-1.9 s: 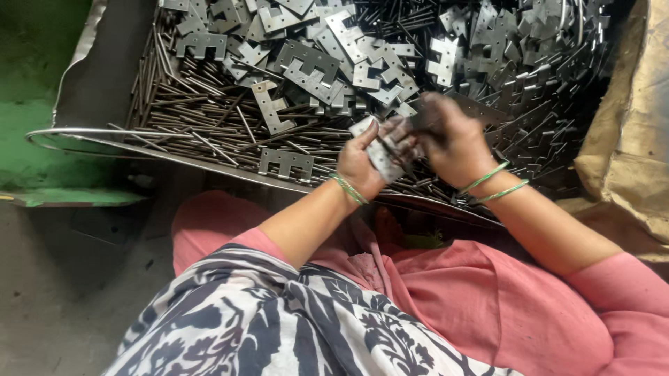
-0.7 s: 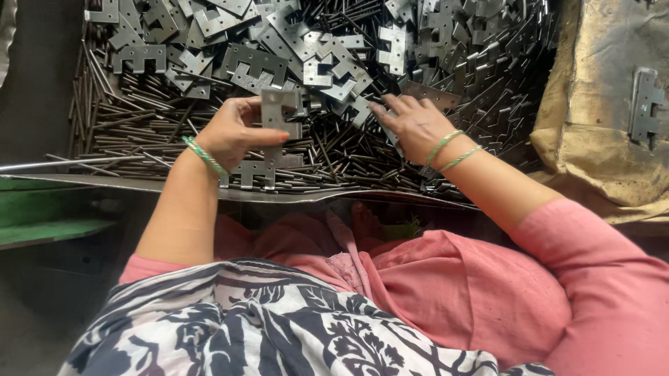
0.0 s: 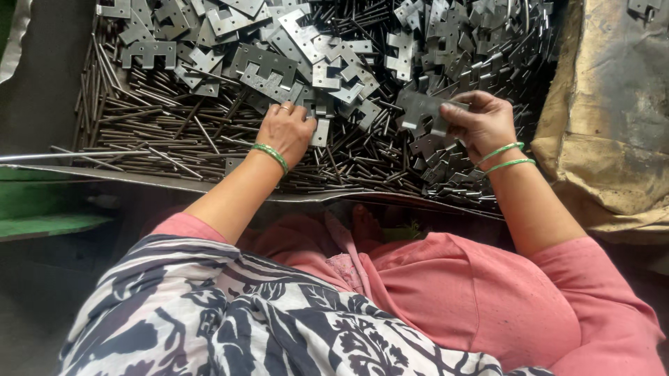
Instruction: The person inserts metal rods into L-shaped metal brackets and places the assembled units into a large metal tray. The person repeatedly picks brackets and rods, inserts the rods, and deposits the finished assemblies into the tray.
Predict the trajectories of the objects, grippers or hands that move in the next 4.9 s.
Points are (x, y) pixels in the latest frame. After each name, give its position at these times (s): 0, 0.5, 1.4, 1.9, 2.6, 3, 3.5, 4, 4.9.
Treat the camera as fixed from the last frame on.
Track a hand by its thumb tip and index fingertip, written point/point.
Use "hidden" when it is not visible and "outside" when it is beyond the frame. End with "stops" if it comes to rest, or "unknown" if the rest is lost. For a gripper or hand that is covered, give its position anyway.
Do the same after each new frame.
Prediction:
notched steel hinge leaf: (317, 127) (282, 116) (390, 116) (647, 112) (649, 124) (649, 124) (649, 124) hidden hidden
notched steel hinge leaf: (426, 111) (399, 123) (409, 124) (655, 113) (666, 131) (666, 131) (666, 131) hidden hidden
notched steel hinge leaf: (235, 167) hidden hidden (283, 188) (317, 117) (316, 147) (355, 142) (582, 82) (659, 126)
notched steel hinge leaf: hidden hidden hidden hidden (445, 109) (462, 107) (416, 113) (594, 72) outside
notched steel hinge leaf: hidden hidden hidden hidden hidden hidden hidden (344, 100) (327, 97)
left hand: (301, 128)/(303, 126) (304, 111)/(307, 111) (341, 177)/(339, 143) (265, 180)/(274, 168) (305, 129)/(314, 117) (291, 151)/(301, 139) (343, 120)/(356, 114) (341, 124)/(349, 92) (326, 125)/(337, 68)
right hand: (444, 110)/(448, 102) (409, 145)/(406, 118) (430, 135)/(414, 105) (643, 120)/(652, 101) (432, 139)/(424, 134) (467, 115)/(463, 112) (396, 143)/(399, 108) (564, 101)/(583, 77) (435, 158)/(427, 150)

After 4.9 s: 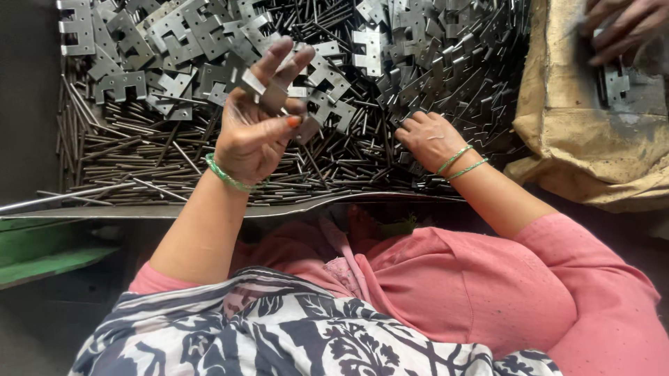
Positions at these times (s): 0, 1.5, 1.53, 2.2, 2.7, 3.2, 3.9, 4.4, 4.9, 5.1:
notched steel hinge leaf: (268, 99) (459, 80) (495, 68) (603, 82) (603, 82) hidden hidden hidden hidden hidden
notched steel hinge leaf: (408, 127) (470, 65) (507, 53) (615, 83) (615, 83) hidden hidden hidden hidden hidden
notched steel hinge leaf: hidden hidden hidden (299, 84) (300, 132) (254, 99) (281, 92) (326, 121) (652, 46) (607, 60)
notched steel hinge leaf: hidden hidden hidden hidden hidden (413, 123) (420, 118) (339, 129) (658, 39) (618, 57)
left hand: (281, 126)/(280, 67) (368, 144)/(358, 115) (362, 144)/(353, 115) (319, 106)/(333, 99) (310, 154)/(316, 136) (272, 124)/(268, 82) (298, 95)/(294, 96) (323, 105)/(344, 109) (239, 99)/(187, 82) (239, 109)/(186, 93)
right hand: (414, 142)/(405, 135) (474, 89)/(475, 50) (507, 77)/(510, 39) (420, 142)/(409, 126) (408, 155)/(397, 145) (418, 130)/(413, 116) (435, 107)/(438, 94) (354, 139)/(341, 95) (629, 71)/(654, 35) (595, 83)/(617, 49)

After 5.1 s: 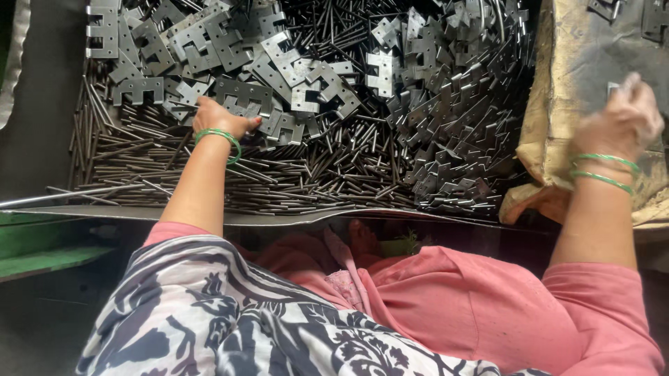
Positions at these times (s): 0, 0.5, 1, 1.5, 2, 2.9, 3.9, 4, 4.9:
notched steel hinge leaf: (617, 94) (622, 120) (622, 120) (622, 120) hidden hidden hidden hidden hidden
notched steel hinge leaf: (627, 92) (634, 123) (634, 123) (634, 123) hidden hidden hidden hidden hidden
notched steel hinge leaf: (245, 109) (311, 167) (295, 126) (325, 181) (298, 134) (652, 93) (616, 109) stops
notched steel hinge leaf: (380, 73) (379, 70) (393, 151) (410, 172) (412, 152) (661, 93) (629, 113) stops
notched steel hinge leaf: (244, 92) (339, 157) (340, 155) (340, 155) (340, 155) (340, 155) (340, 155) (340, 155) (348, 156)
notched steel hinge leaf: hidden hidden hidden hidden hidden (281, 135) (276, 124) (293, 154) (367, 129)
notched steel hinge leaf: hidden hidden hidden hidden hidden hidden (417, 156) (418, 138) (386, 137)
left hand: (259, 123)/(210, 105) (310, 172)/(313, 125) (295, 141)/(298, 121) (312, 174)/(314, 171) (314, 131)/(316, 130) (282, 143)/(250, 101) (285, 150)/(291, 129) (293, 165)/(289, 154) (372, 155)/(369, 139)
right hand: (605, 115)/(626, 84) (375, 115)/(374, 77) (402, 174)/(391, 156) (412, 186)/(403, 154) (418, 155)/(411, 129) (629, 102)/(655, 95) (438, 154)/(442, 147) (449, 136)/(453, 130) (402, 148)/(397, 128)

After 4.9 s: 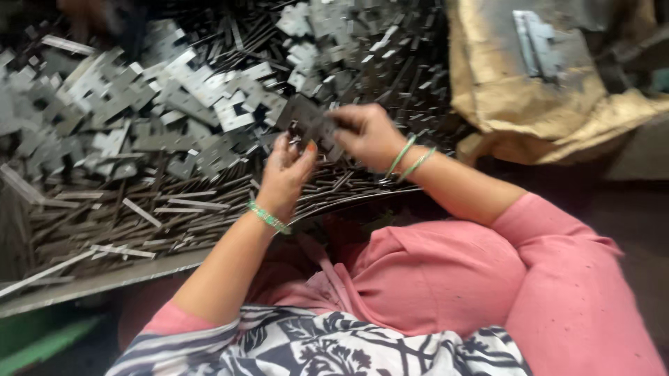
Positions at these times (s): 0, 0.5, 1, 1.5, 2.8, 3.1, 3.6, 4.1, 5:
notched steel hinge leaf: (294, 154) (298, 154) (249, 121) (240, 182) (211, 191) (222, 194) (233, 186) (257, 182) (273, 155)
notched steel hinge leaf: (298, 123) (580, 39) (572, 41) (572, 41) (572, 41) (572, 41) hidden hidden hidden
notched steel hinge leaf: (319, 127) (593, 40) (585, 39) (585, 39) (585, 39) (585, 39) hidden hidden hidden
notched steel hinge leaf: hidden hidden hidden hidden (280, 182) (260, 212) stops
notched steel hinge leaf: hidden hidden hidden hidden hidden (377, 132) (345, 125) (341, 128) (286, 156)
left hand: (310, 149)/(307, 132) (304, 174)/(297, 135) (240, 144)/(224, 127) (232, 191)/(240, 172) (211, 200)/(212, 179) (227, 206)/(218, 197) (235, 199)/(232, 185) (245, 185)/(248, 175) (260, 137)/(298, 138)
right hand: (339, 133)/(330, 115) (594, 53)/(595, 42) (393, 150)/(387, 136) (391, 152)/(373, 126) (409, 120)/(373, 108) (382, 143)/(372, 125) (362, 149)/(332, 129) (360, 132)/(350, 121) (302, 173)/(271, 144)

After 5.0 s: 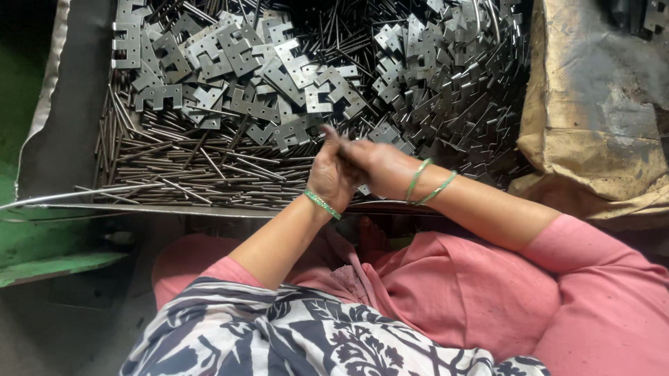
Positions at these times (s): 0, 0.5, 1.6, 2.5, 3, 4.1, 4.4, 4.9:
notched steel hinge leaf: (339, 148) (613, 77) hidden hidden hidden hidden hidden hidden
notched steel hinge leaf: (350, 153) (621, 75) hidden hidden hidden hidden hidden hidden
notched steel hinge leaf: hidden (281, 112) (305, 163) (346, 121) (622, 83) (627, 108) hidden hidden
notched steel hinge leaf: hidden hidden (402, 145) (363, 126) (631, 89) (640, 112) hidden hidden
notched steel hinge leaf: hidden hidden hidden hidden (295, 89) (329, 136) (282, 115) (333, 139)
notched steel hinge leaf: hidden hidden hidden hidden hidden (389, 142) (418, 125) (348, 152)
left hand: (330, 129)/(361, 140) (295, 147)/(291, 117) (294, 164)/(296, 159) (356, 126)/(360, 123) (310, 112)/(309, 107) (317, 136)/(317, 132) (298, 119)/(299, 116) (328, 121)/(354, 133)
right hand: (360, 171)/(341, 138) (606, 109)/(637, 67) (409, 162)/(396, 140) (381, 140)/(368, 110) (610, 113)/(640, 77) (388, 150)/(387, 130) (420, 118)/(412, 108) (354, 178)/(342, 139)

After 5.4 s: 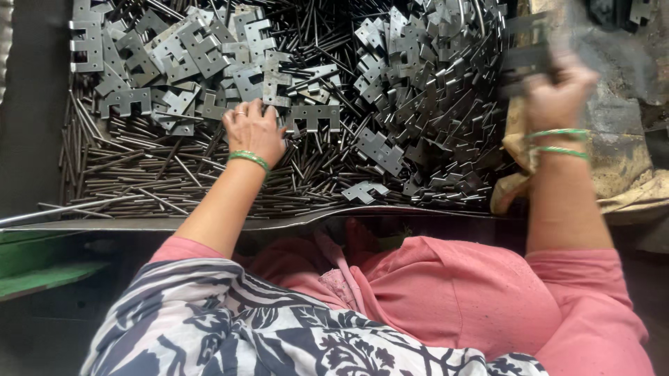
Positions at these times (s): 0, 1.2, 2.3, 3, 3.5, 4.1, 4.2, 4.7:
notched steel hinge leaf: (379, 150) (373, 151) (334, 158) (602, 83) (600, 96) hidden hidden hidden
notched steel hinge leaf: (523, 61) (597, 115) hidden hidden hidden hidden hidden hidden
notched steel hinge leaf: (535, 48) (609, 118) hidden hidden hidden hidden hidden hidden
notched steel hinge leaf: (261, 113) (301, 148) (324, 154) (594, 83) (589, 94) hidden hidden hidden
notched steel hinge leaf: hidden hidden hidden (271, 120) (292, 127) (306, 143) (311, 137) (319, 145)
notched steel hinge leaf: hidden hidden hidden (373, 167) (357, 158) (413, 132) (415, 128) (348, 117)
left hand: (280, 126)/(271, 109) (300, 156)/(287, 144) (308, 132)/(343, 136) (276, 144)/(281, 129) (268, 141)/(261, 105) (296, 147)/(290, 139) (295, 144)/(293, 135) (303, 120)/(328, 116)
right hand: (526, 83)/(530, 63) (389, 165)/(378, 143) (352, 176)/(333, 130) (592, 100)/(617, 67) (370, 174)/(350, 155) (406, 113)/(395, 112) (407, 121)/(396, 110) (357, 140)/(346, 98)

